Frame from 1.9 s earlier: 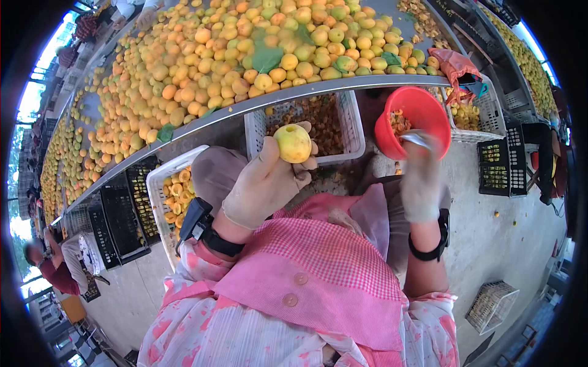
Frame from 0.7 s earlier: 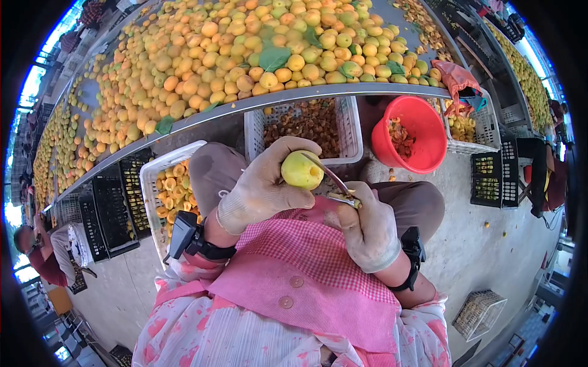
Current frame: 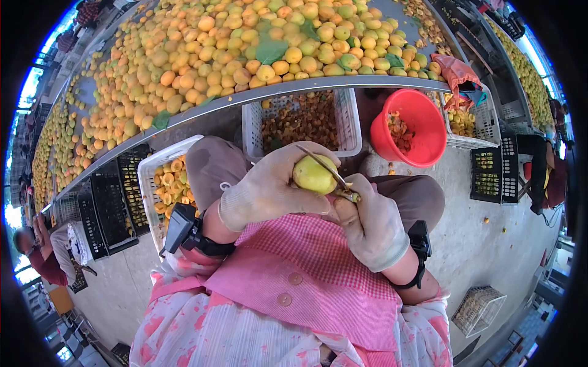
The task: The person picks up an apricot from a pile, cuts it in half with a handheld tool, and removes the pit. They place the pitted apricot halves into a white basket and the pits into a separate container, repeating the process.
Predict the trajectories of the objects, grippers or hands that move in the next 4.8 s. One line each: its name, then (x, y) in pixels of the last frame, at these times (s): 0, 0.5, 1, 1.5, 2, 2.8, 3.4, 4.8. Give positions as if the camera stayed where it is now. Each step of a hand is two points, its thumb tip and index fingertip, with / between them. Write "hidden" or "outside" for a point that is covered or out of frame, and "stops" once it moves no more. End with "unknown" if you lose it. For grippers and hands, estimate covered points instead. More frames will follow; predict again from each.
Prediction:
red-handled curved pitting knife: (345, 187) (348, 191) (353, 195) (353, 189) (352, 188) (351, 196) (356, 200) (351, 195)
yellow-green apricot: (315, 174) (314, 166) (325, 173) (324, 166) (320, 165) (324, 177) (328, 179) (317, 174)
left hand: (330, 218)/(334, 160) (334, 197)/(329, 145) (339, 208)/(336, 153) (337, 197)/(332, 152) (322, 189)/(329, 145) (341, 220)/(340, 159) (331, 211)/(338, 155) (336, 210)/(323, 142)
right hand: (334, 202)/(343, 186) (333, 205)/(341, 192) (332, 209)/(345, 189) (335, 203)/(343, 184) (332, 201)/(340, 183) (326, 210)/(332, 189) stops

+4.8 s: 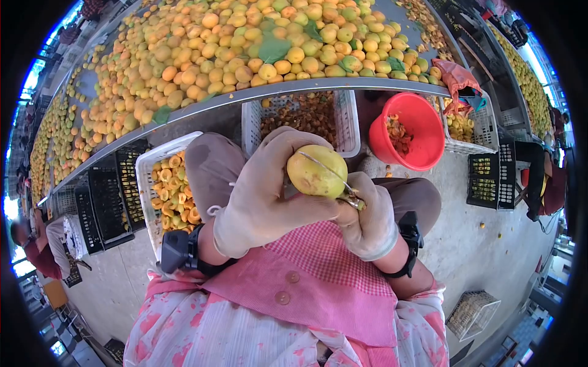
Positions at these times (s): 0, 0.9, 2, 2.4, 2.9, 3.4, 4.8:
red-handled curved pitting knife: (350, 194) (343, 189) (343, 183) (346, 187) (343, 182) (343, 186) hidden
yellow-green apricot: (317, 172) (311, 166) (305, 155) (310, 157) (307, 156) (314, 165) (323, 182)
left hand: (335, 208)/(324, 140) (324, 199)/(322, 140) (316, 176)/(301, 120) (327, 189)/(308, 139) (307, 174)/(308, 131) (318, 189)/(318, 139) (324, 192)/(328, 160)
right hand: (323, 209)/(332, 190) (317, 201)/(328, 186) (317, 193)/(327, 180) (322, 192)/(331, 180) (320, 193)/(328, 184) (317, 200)/(331, 181) (314, 207)/(318, 159)

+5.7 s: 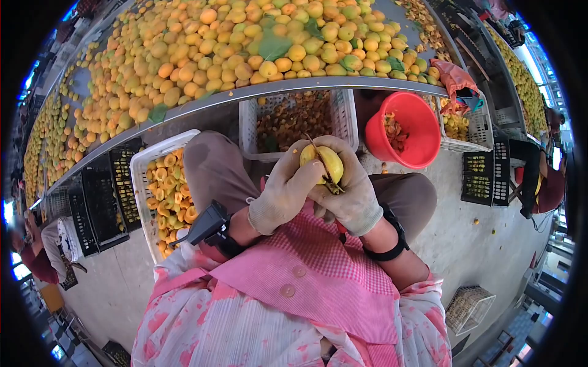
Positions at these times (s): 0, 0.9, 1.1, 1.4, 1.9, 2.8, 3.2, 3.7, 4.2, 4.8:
red-handled curved pitting knife: (331, 185) (342, 185) (354, 178) (332, 178) (305, 182) (295, 158) (291, 185) (395, 145) (442, 176) (443, 164)
yellow-green apricot: (322, 165) (290, 149) (293, 149) (307, 164) (153, 144) (151, 159) (151, 165) (271, 144) (342, 176) (334, 189)
apricot half: hidden (351, 172) (361, 155) (331, 159) hidden hidden hidden hidden hidden hidden
apricot pit: hidden hidden hidden hidden hidden hidden (150, 166) (269, 146) (338, 177) (329, 187)
left hand: (317, 164)/(324, 155) (305, 156)/(300, 150) (293, 146)/(306, 138) (318, 167)/(328, 161) (151, 156)/(159, 152) (147, 190)/(156, 191) (134, 157)/(152, 150) (255, 122)/(293, 129) (343, 162)/(354, 159) (336, 191)/(342, 160)
right hand: (307, 189)/(315, 144) (320, 181)/(335, 151) (338, 169)/(346, 129) (319, 184)/(317, 133) (290, 178)/(298, 131) (284, 153)/(278, 136) (289, 183)/(280, 199) (367, 134)/(360, 158) (440, 169)/(420, 147) (393, 153)/(409, 176)

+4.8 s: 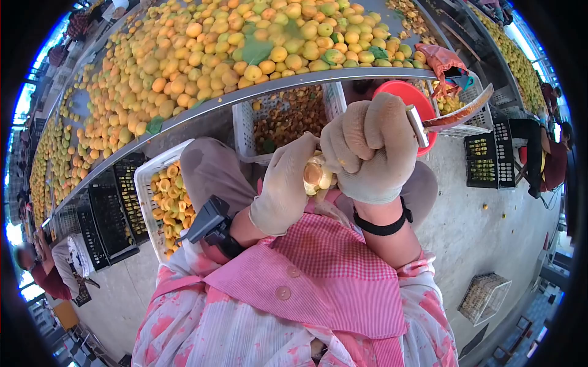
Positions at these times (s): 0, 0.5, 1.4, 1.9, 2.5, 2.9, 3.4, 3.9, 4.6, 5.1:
red-handled curved pitting knife: (413, 127) (414, 132) (400, 122) (402, 139) (264, 139) (243, 134) (264, 123) (330, 131) (355, 114) (376, 89)
yellow-green apricot: (317, 175) (317, 184) (319, 198) (300, 164) (231, 148) (154, 177) hidden hidden hidden hidden
apricot pit: (312, 173) (313, 181) (314, 198) (285, 181) (251, 161) (232, 156) (242, 144) (309, 136) hidden hidden
left hand: (321, 178)/(321, 144) (335, 198)/(333, 162) (332, 203)/(338, 166) (305, 143)/(318, 166) (226, 147)/(226, 137) (158, 180)/(157, 172) (177, 197)/(169, 194) (155, 152)/(155, 147) (319, 47)/(319, 37) (330, 33)/(330, 23)
right hand: (356, 123)/(380, 145) (388, 112)/(388, 148) (385, 100)/(385, 140) (425, 101)/(394, 123) (247, 154)/(249, 138) (231, 145)/(229, 137) (245, 134)/(246, 129) (314, 128)/(316, 125) (345, 106)/(339, 105) (370, 82)/(361, 82)

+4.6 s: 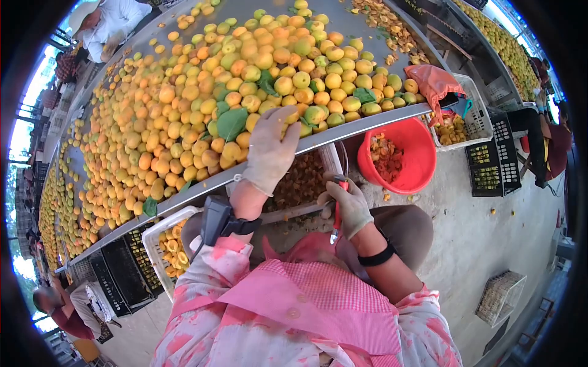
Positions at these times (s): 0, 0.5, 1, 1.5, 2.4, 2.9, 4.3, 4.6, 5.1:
red-handled curved pitting knife: (342, 187) (363, 154) (369, 135) (380, 146) (434, 198) (445, 206) (432, 225) stops
orange-yellow apricot: hidden hidden hidden (309, 90) (419, 168) (437, 175) (427, 187) (424, 182) (430, 187)
left hand: (292, 125)/(290, 111) (305, 91)/(304, 77) (313, 97)/(310, 84) (316, 98)/(309, 74) (423, 180)/(420, 149) (446, 193)/(435, 162) (426, 201)/(429, 168) (421, 197)/(422, 165) (429, 194)/(425, 164)
right hand: (330, 183)/(325, 176) (355, 151)/(346, 146) (360, 131)/(349, 132) (376, 141)/(362, 139) (436, 203)/(426, 199) (444, 211)/(439, 204) (440, 220)/(420, 238) (441, 215)/(423, 238) (441, 216)/(426, 240)

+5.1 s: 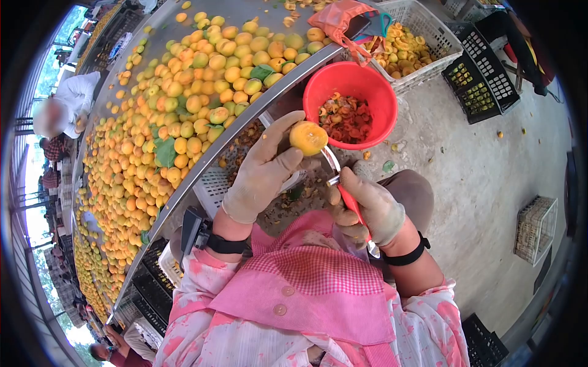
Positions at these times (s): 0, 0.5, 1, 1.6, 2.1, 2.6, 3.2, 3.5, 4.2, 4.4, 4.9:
red-handled curved pitting knife: (341, 183) (337, 175) (349, 151) (344, 136) (342, 122) (349, 102) (368, 100) (374, 104) (394, 107) (386, 100) (361, 116)
orange-yellow apricot: (309, 139) (309, 126) (322, 109) (317, 101) (316, 94) (331, 90) (350, 108) (353, 108) (384, 103) (371, 106) (318, 117)
left hand: (299, 149)/(299, 115) (319, 144)/(302, 110) (324, 126)/(314, 95) (323, 117)/(309, 89) (320, 111)/(307, 86) (330, 106)/(326, 82) (353, 123)/(344, 95) (350, 123)/(345, 102) (337, 112)/(335, 92) (331, 104)/(334, 80) (318, 131)/(312, 102)
right hand: (347, 168)/(336, 203) (347, 161)/(333, 192) (358, 138)/(347, 161) (353, 124)/(344, 145) (349, 111)/(340, 128) (358, 95)/(353, 105) (360, 94)/(350, 98) (362, 98)/(352, 99) (399, 94)/(369, 81) (390, 96)/(361, 84) (355, 107)/(334, 108)

